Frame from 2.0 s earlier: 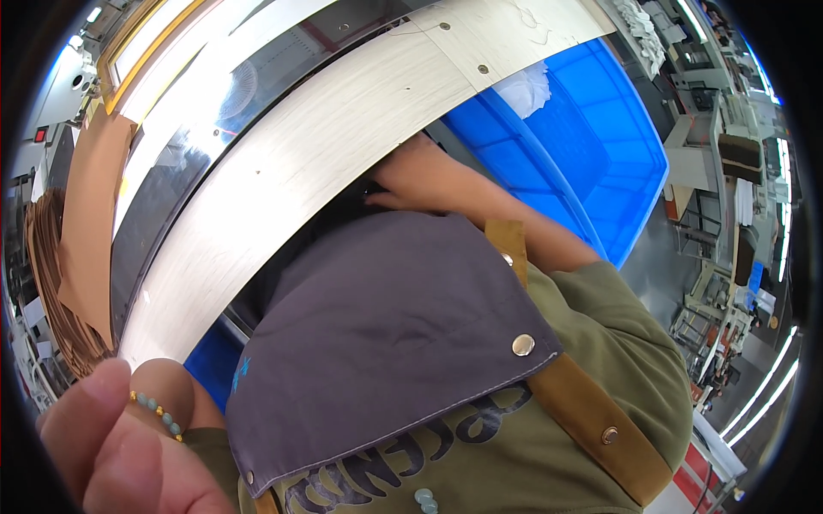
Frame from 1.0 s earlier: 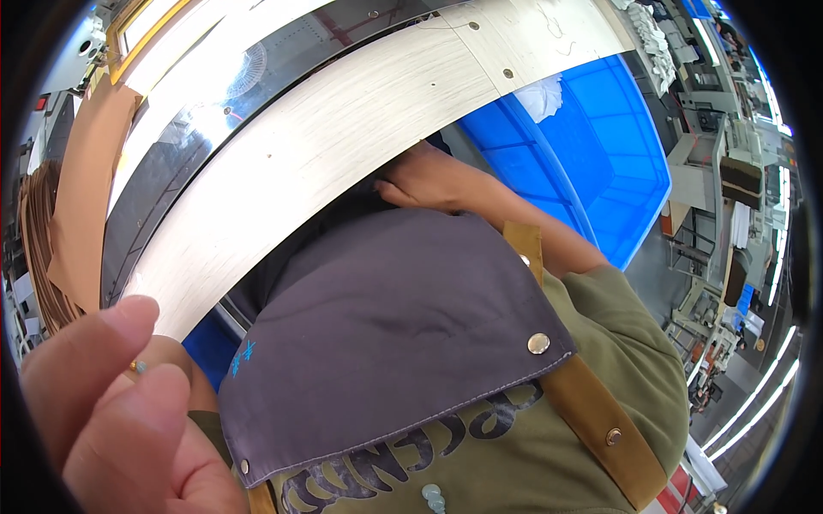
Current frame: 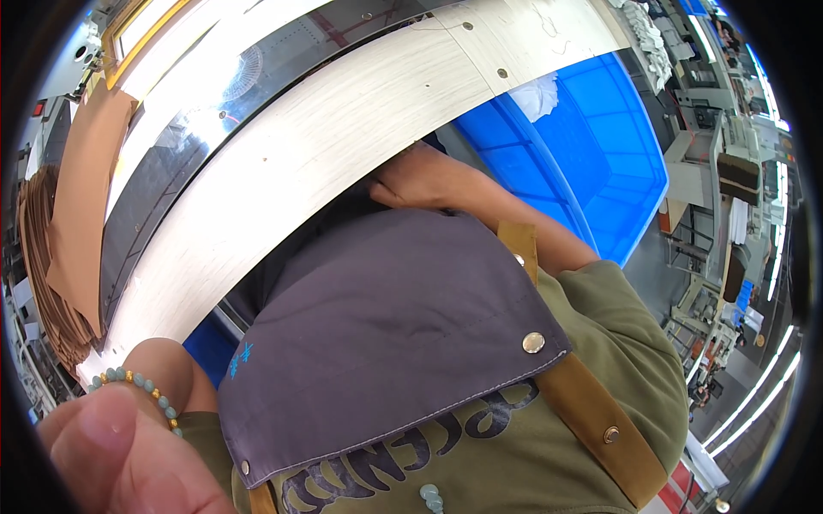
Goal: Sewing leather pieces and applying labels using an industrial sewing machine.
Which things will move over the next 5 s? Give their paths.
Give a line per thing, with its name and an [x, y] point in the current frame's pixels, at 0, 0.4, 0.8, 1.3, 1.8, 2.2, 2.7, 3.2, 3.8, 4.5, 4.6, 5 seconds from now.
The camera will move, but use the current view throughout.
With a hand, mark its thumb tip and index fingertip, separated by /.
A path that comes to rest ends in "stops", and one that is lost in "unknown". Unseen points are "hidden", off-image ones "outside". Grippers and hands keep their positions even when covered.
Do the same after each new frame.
large brown leather panel: [85, 199] [85, 199] [85, 199] [85, 199] [85, 199] [85, 199] [85, 199] [85, 199] [85, 199] [63, 195] [66, 190] [73, 128]
left hand: [137, 465]/[145, 513] [300, 375]/[356, 347] [347, 217]/[345, 192] [342, 192]/[333, 184] [338, 194]/[334, 187] [336, 192]/[333, 185] [337, 194]/[332, 185] [316, 264]/[332, 223] unknown
right hand: [373, 183]/[365, 163] [374, 180]/[364, 163] [387, 178]/[388, 170] [382, 182]/[387, 174] [381, 182]/[382, 170] [380, 187]/[377, 175] [374, 194]/[365, 182] [370, 181]/[373, 167] [442, 184]/[421, 183] [155, 120]/[148, 118] [149, 121]/[147, 118] [160, 81]/[162, 76]

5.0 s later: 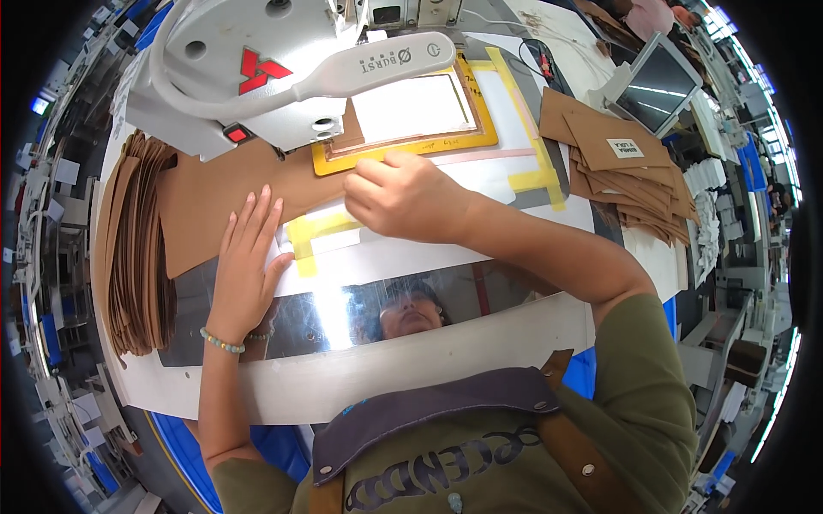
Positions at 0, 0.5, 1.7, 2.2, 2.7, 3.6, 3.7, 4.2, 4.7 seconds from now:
large brown leather panel: [264, 180] [396, 130] [405, 125] [393, 129] [399, 125] [404, 118] stops
left hand: [288, 253]/[278, 201] [274, 223]/[281, 175] [285, 230]/[289, 188] [300, 224]/[290, 182] [290, 226]/[275, 185] [273, 225]/[270, 188] stops
right hand: [371, 202]/[378, 204] [513, 162]/[511, 160] [513, 200]/[508, 156] [521, 197]/[512, 153] [512, 200]/[506, 159] [501, 210]/[497, 161] [498, 212]/[494, 162] [497, 216]/[495, 164] [591, 149]/[591, 125]

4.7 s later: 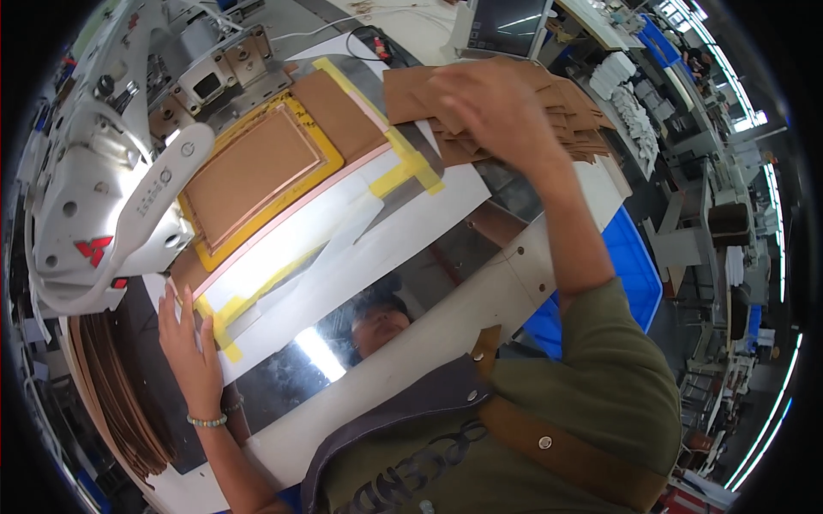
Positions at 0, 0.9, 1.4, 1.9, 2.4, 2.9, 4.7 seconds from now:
small brown leather piece with white label: [530, 82] [478, 102] [357, 80] [232, 187] [234, 197] [250, 179] [252, 152]
left hand: [201, 319]/[184, 288] [218, 310]/[202, 272] [233, 284]/[204, 238] [183, 303]/[166, 274] [188, 236]/[192, 208] [190, 223]/[194, 197] [182, 202]/[186, 183]
right hand: [451, 110]/[441, 86] [494, 95]/[493, 87] [372, 66]/[374, 64] [246, 163]/[241, 170] [241, 172]/[239, 178] [225, 136]/[227, 135] [232, 222]/[220, 233]

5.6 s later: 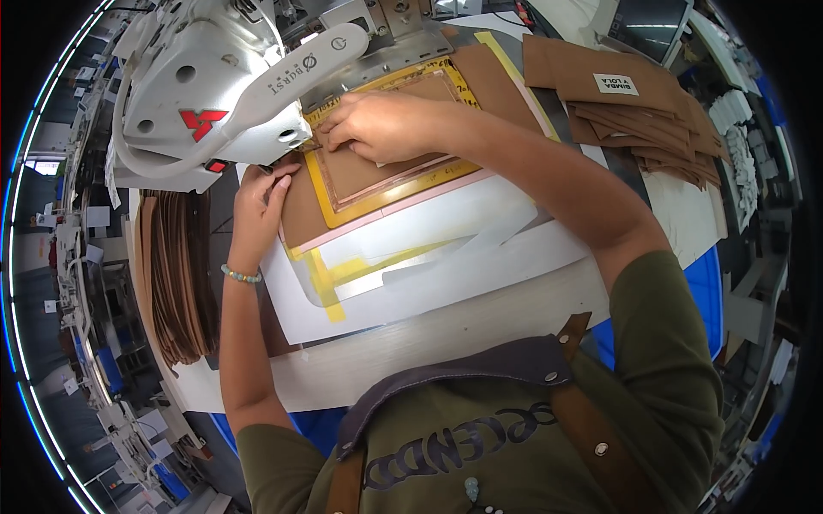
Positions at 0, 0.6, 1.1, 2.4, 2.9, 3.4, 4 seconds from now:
small brown leather piece with white label: [381, 161] [401, 161] [402, 160] [378, 165] [307, 182] [275, 201] [285, 199]
left hand: [285, 181]/[290, 168] [339, 206]/[346, 178] [363, 201]/[371, 160] [392, 191]/[388, 154] [374, 190]/[372, 157] [348, 184]/[348, 155] [319, 241]/[326, 210]
right hand: [356, 145]/[336, 149] [462, 131]/[434, 119] [478, 133]/[448, 112] [445, 139]/[421, 122] [410, 153]/[388, 137] [403, 171]/[382, 152] [383, 176]/[350, 170]

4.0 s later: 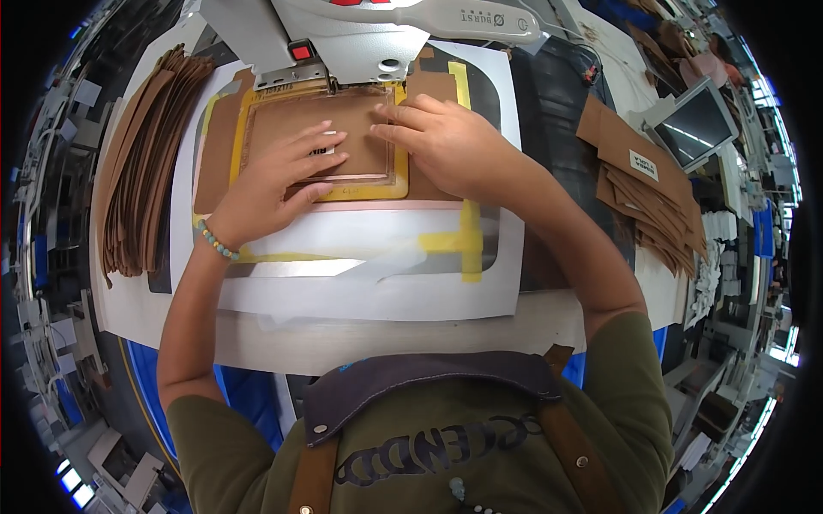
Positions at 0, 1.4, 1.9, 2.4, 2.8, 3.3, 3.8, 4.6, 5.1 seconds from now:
small brown leather piece with white label: [315, 128] [306, 97] [307, 81] [312, 88] [312, 88] [312, 88] hidden hidden hidden
left hand: [321, 189]/[342, 160] [351, 161]/[370, 131] [348, 119]/[358, 99] [212, 132]/[219, 111] [187, 120]/[195, 100] [211, 93]/[214, 71] [264, 69]/[264, 50] [284, 58]/[281, 48] [302, 63]/[282, 46]
right hand: [413, 151]/[384, 132] [481, 120]/[466, 108] [478, 118]/[467, 107] [532, 308]/[515, 300] [517, 386]/[501, 369] [469, 357]/[463, 334] [454, 346]/[453, 324] [473, 351]/[471, 331] [460, 344]/[459, 326]

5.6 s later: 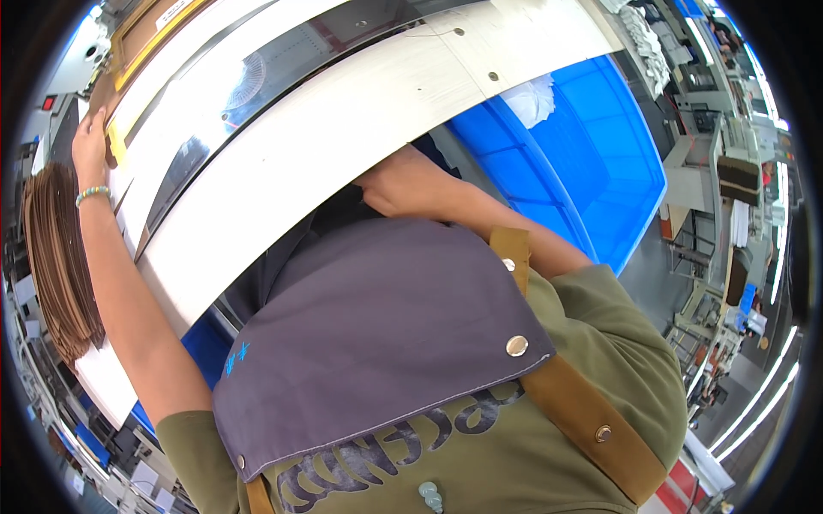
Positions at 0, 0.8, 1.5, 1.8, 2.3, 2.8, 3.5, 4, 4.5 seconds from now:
large brown leather panel: [154, 32] [127, 66] [93, 318] [177, 398] [217, 407] hidden hidden hidden hidden
small brown leather piece with white label: [170, 15] [139, 49] [93, 336] [192, 411] [231, 427] hidden hidden hidden hidden
translucent white strip: hidden hidden hidden hidden hidden hidden [225, 71] [220, 72] [202, 98]
left hand: [103, 108]/[98, 112] [67, 145]/[72, 142] [91, 438]/[72, 431] [209, 482]/[194, 483] [260, 460]/[243, 467] [163, 395]/[158, 401] [223, 148]/[201, 87] [189, 147]/[176, 97] [181, 138]/[167, 119]
right hand: [370, 184]/[346, 172] [367, 196]/[355, 180] [394, 180]/[379, 173] [457, 164]/[423, 173] [429, 143]/[404, 150] [333, 50]/[302, 61] [266, 30]/[243, 15] [265, 13]/[273, 8] [232, 77]/[234, 70]

